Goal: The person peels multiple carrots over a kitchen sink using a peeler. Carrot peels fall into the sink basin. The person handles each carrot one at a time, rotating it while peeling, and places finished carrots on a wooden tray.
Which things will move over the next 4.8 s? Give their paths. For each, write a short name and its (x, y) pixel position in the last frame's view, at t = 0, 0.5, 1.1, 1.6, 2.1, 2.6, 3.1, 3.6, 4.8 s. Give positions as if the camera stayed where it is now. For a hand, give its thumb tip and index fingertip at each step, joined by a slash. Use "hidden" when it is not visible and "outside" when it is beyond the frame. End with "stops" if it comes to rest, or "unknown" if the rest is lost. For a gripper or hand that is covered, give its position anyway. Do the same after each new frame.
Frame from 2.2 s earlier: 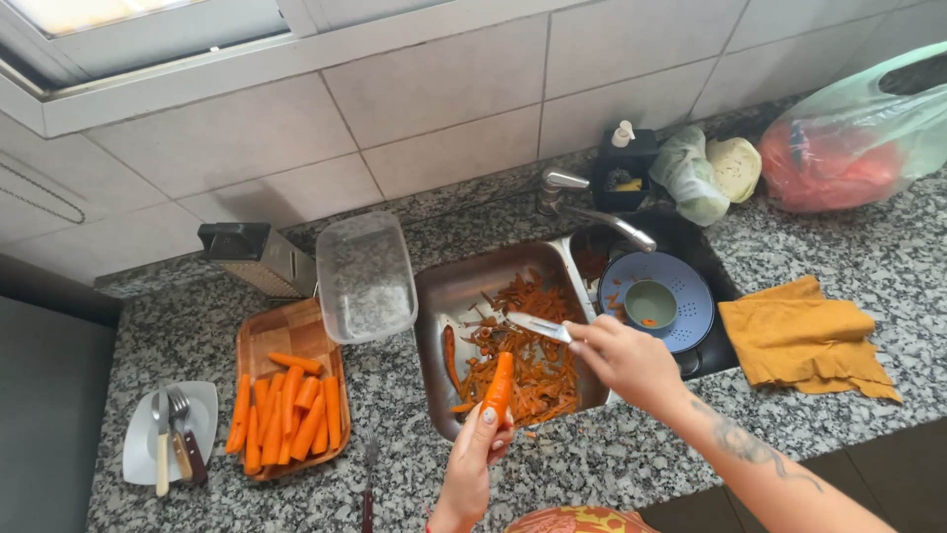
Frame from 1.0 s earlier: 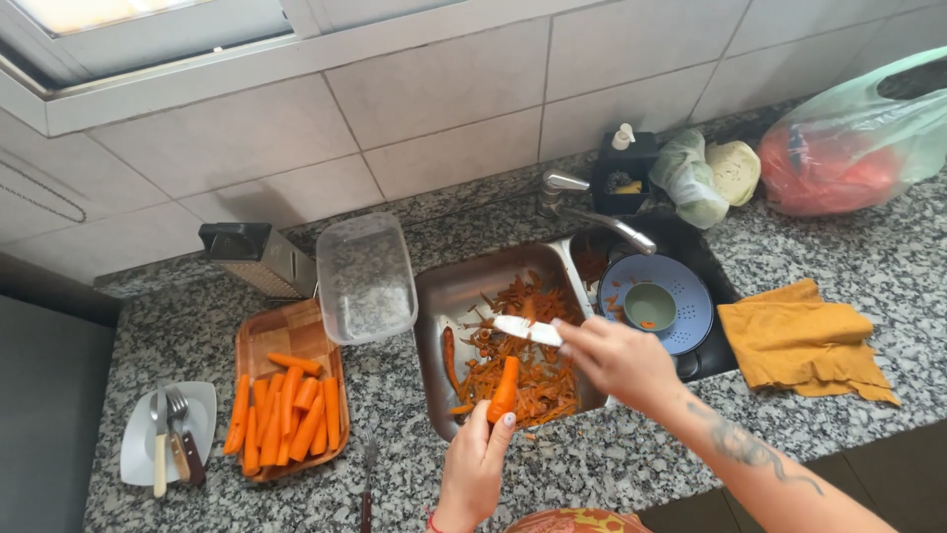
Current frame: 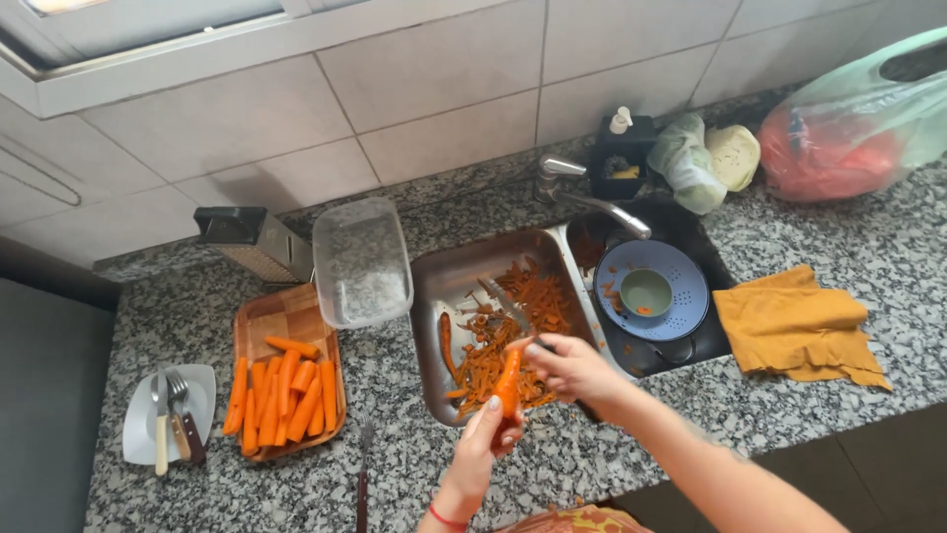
metal peeler with black handle: (511, 308) (495, 350) (546, 299) (534, 293) (513, 326) (503, 357) (531, 303) (531, 308) (539, 303)
short thick carrot: (507, 388) (496, 372) (488, 365) (494, 366) (478, 364) (479, 366) (493, 373) stops
left hand: (497, 397)/(521, 418) (504, 390)/(498, 414) (489, 387)/(496, 403) (498, 387)/(508, 405) (466, 364)/(492, 356) (475, 375)/(503, 376) (480, 383)/(496, 407) stops
right hand: (525, 351)/(507, 351) (538, 370)/(521, 343) (578, 317)/(569, 297) (564, 314)/(554, 296) (499, 379)/(508, 379) (538, 373)/(522, 331) (569, 329)/(553, 300) stops

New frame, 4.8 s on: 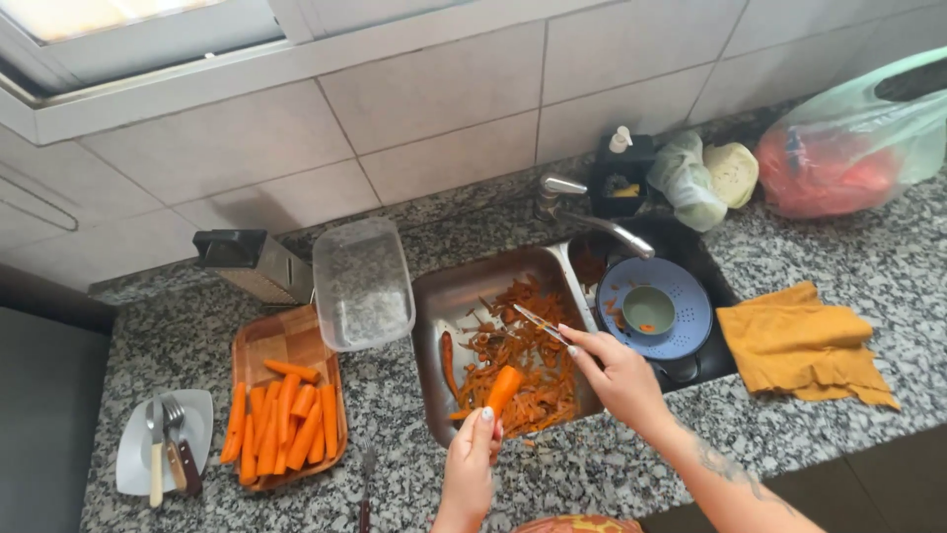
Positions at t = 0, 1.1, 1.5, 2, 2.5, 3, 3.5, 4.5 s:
metal peeler with black handle: (545, 324) (513, 395) (510, 382) (532, 349) (511, 397) (532, 330) (511, 376) (540, 335)
short thick carrot: (503, 392) (509, 390) (507, 391) (502, 397) (502, 395) (519, 402) (501, 401) (508, 400)
left hand: (485, 407)/(503, 436) (495, 403)/(517, 427) (501, 403)/(511, 427) (491, 402)/(514, 424) (492, 406)/(515, 423) (503, 408)/(520, 441) (495, 407)/(523, 416) (497, 409)/(522, 430)
right hand: (575, 352)/(560, 327) (553, 413)/(532, 379) (549, 400)/(533, 371) (566, 374)/(556, 341) (548, 414)/(527, 384) (541, 372)/(518, 363) (552, 399)/(538, 364) (573, 359)/(563, 332)

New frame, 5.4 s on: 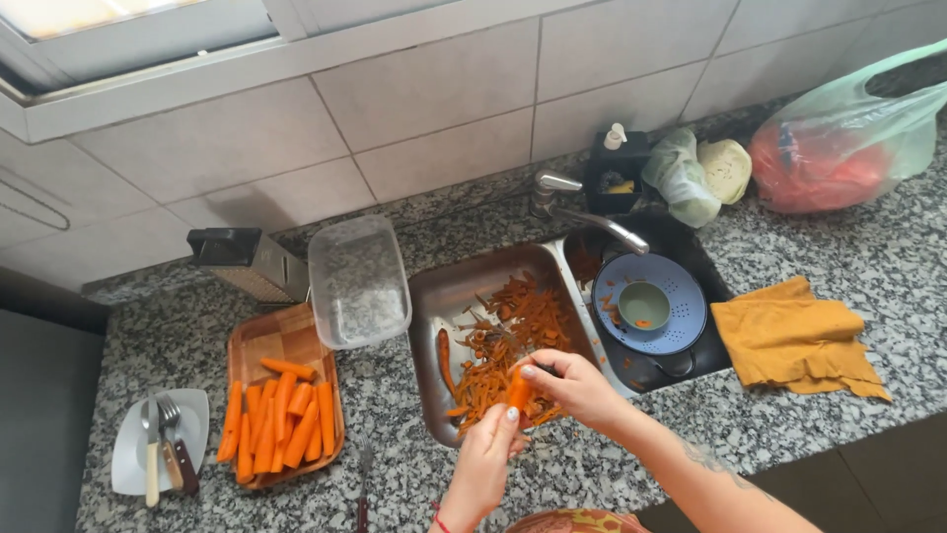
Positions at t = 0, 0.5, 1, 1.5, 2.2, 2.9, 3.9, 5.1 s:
metal peeler with black handle: (530, 360) (538, 332) (516, 359) (510, 341) (532, 339) (542, 325) (518, 359) (575, 336)
right hand: (522, 371)/(512, 377) (573, 355)/(564, 320) (552, 373)/(535, 343) (523, 369)/(507, 377) (563, 357)/(556, 333) (575, 347)/(562, 319) (553, 380)/(542, 353) (557, 369)/(544, 347)

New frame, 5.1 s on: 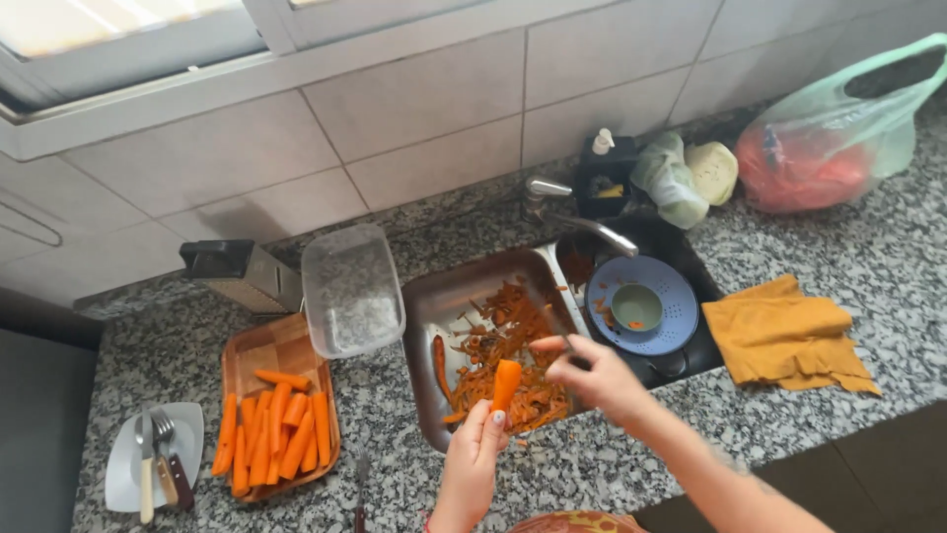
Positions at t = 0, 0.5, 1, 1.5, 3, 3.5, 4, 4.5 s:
metal peeler with black handle: (564, 338) (537, 371) (536, 326) (539, 348) (626, 362) (614, 348) (514, 353) (512, 354)
short thick carrot: (505, 388) (499, 388) (497, 390) (467, 413) (244, 424) stops
left hand: (499, 409)/(509, 429) (499, 410)/(492, 422) (495, 418)/(477, 405) (463, 438)/(450, 416) (511, 411)/(525, 403) (530, 387)/(523, 373) (523, 399)/(514, 372) (527, 396)/(517, 378)
right hand: (547, 371)/(534, 348) (502, 394)/(505, 349) (518, 381)/(506, 358) (543, 378)/(542, 343) (653, 409)/(648, 385) (639, 384)/(628, 388) (517, 399)/(544, 378) (524, 390)/(550, 384)

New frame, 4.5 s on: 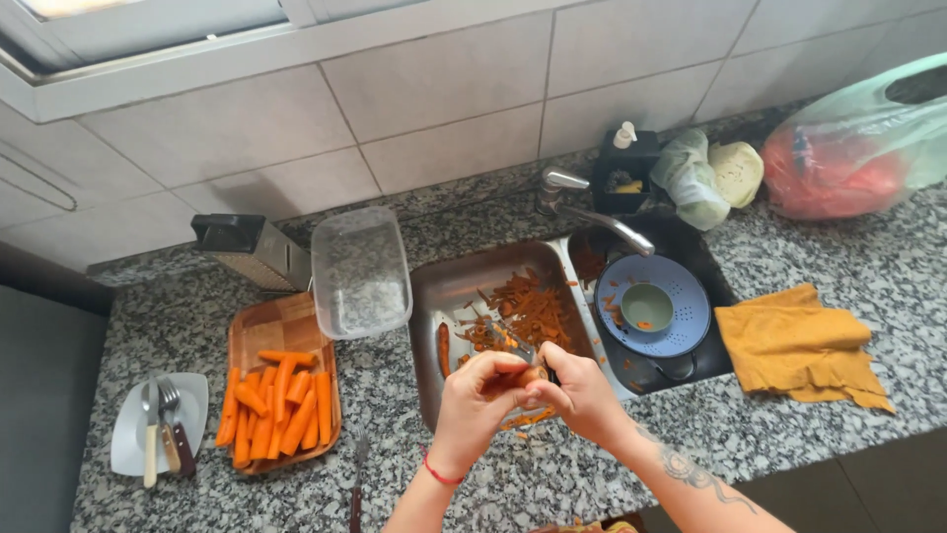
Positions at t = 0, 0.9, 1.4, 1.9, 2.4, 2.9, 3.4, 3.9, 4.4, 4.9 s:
metal peeler with black handle: (521, 348) (577, 357) (533, 331) (506, 331) (497, 392) (512, 370) (483, 399) (537, 314) (506, 343) (546, 322)
long tapered carrot: (525, 379) (518, 384) (495, 371) (504, 396) (486, 384) (494, 387) (485, 390) (491, 391) (487, 392) (491, 399)
left hand: (534, 390)/(526, 372) (516, 364)/(508, 352) (452, 375)/(449, 373) (509, 419)/(490, 434) (493, 414)/(477, 406) (497, 418)/(482, 415) (469, 421)/(480, 416) (468, 409)/(480, 420) (494, 424)/(495, 420) (496, 431)/(499, 434)
right hand: (531, 385)/(557, 380) (564, 384)/(573, 392) (524, 371)/(537, 381) (526, 359)/(537, 389) (529, 413)/(522, 401) (545, 389)/(538, 370) (525, 415)/(515, 400) (559, 334)/(555, 337) (536, 379)/(526, 349) (579, 346)/(568, 332)

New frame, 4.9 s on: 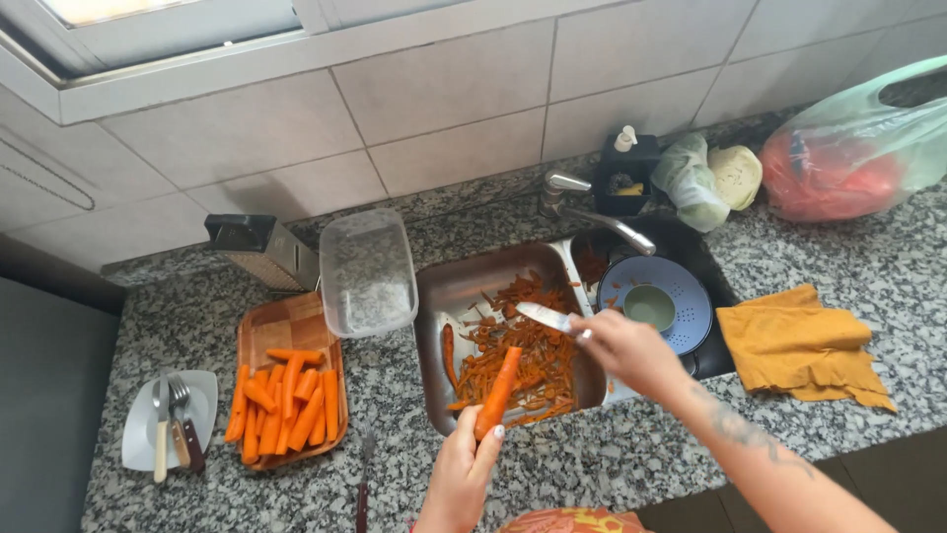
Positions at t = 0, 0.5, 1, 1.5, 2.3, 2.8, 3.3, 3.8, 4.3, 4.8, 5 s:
metal peeler with black handle: (550, 318) (532, 324) (496, 386) (517, 314) (555, 309) (542, 322) (541, 328) (512, 380) (548, 299) (536, 349) (564, 312)
long tapered carrot: (497, 392) (494, 384) (488, 378) (508, 388) (495, 389) (488, 381) (492, 380) (502, 374) (534, 377) (513, 379) (511, 380)
left hand: (502, 423)/(505, 427) (497, 413)/(502, 412) (488, 410)/(497, 386) (515, 416)/(513, 428) (497, 416)/(503, 423) (489, 405)/(498, 406) (492, 404)/(501, 409) (496, 405)/(515, 415) (530, 405)/(539, 416) (521, 400)/(521, 400) (515, 408)/(512, 413)
right hand: (583, 342)/(572, 329) (567, 344)/(555, 334) (545, 398)/(522, 379) (515, 352)/(514, 363) (590, 339)/(580, 305) (584, 350)/(574, 321) (585, 359)/(575, 338) (565, 402)/(551, 373) (541, 348)/(528, 351) (584, 373)/(567, 341) (610, 344)/(597, 316)

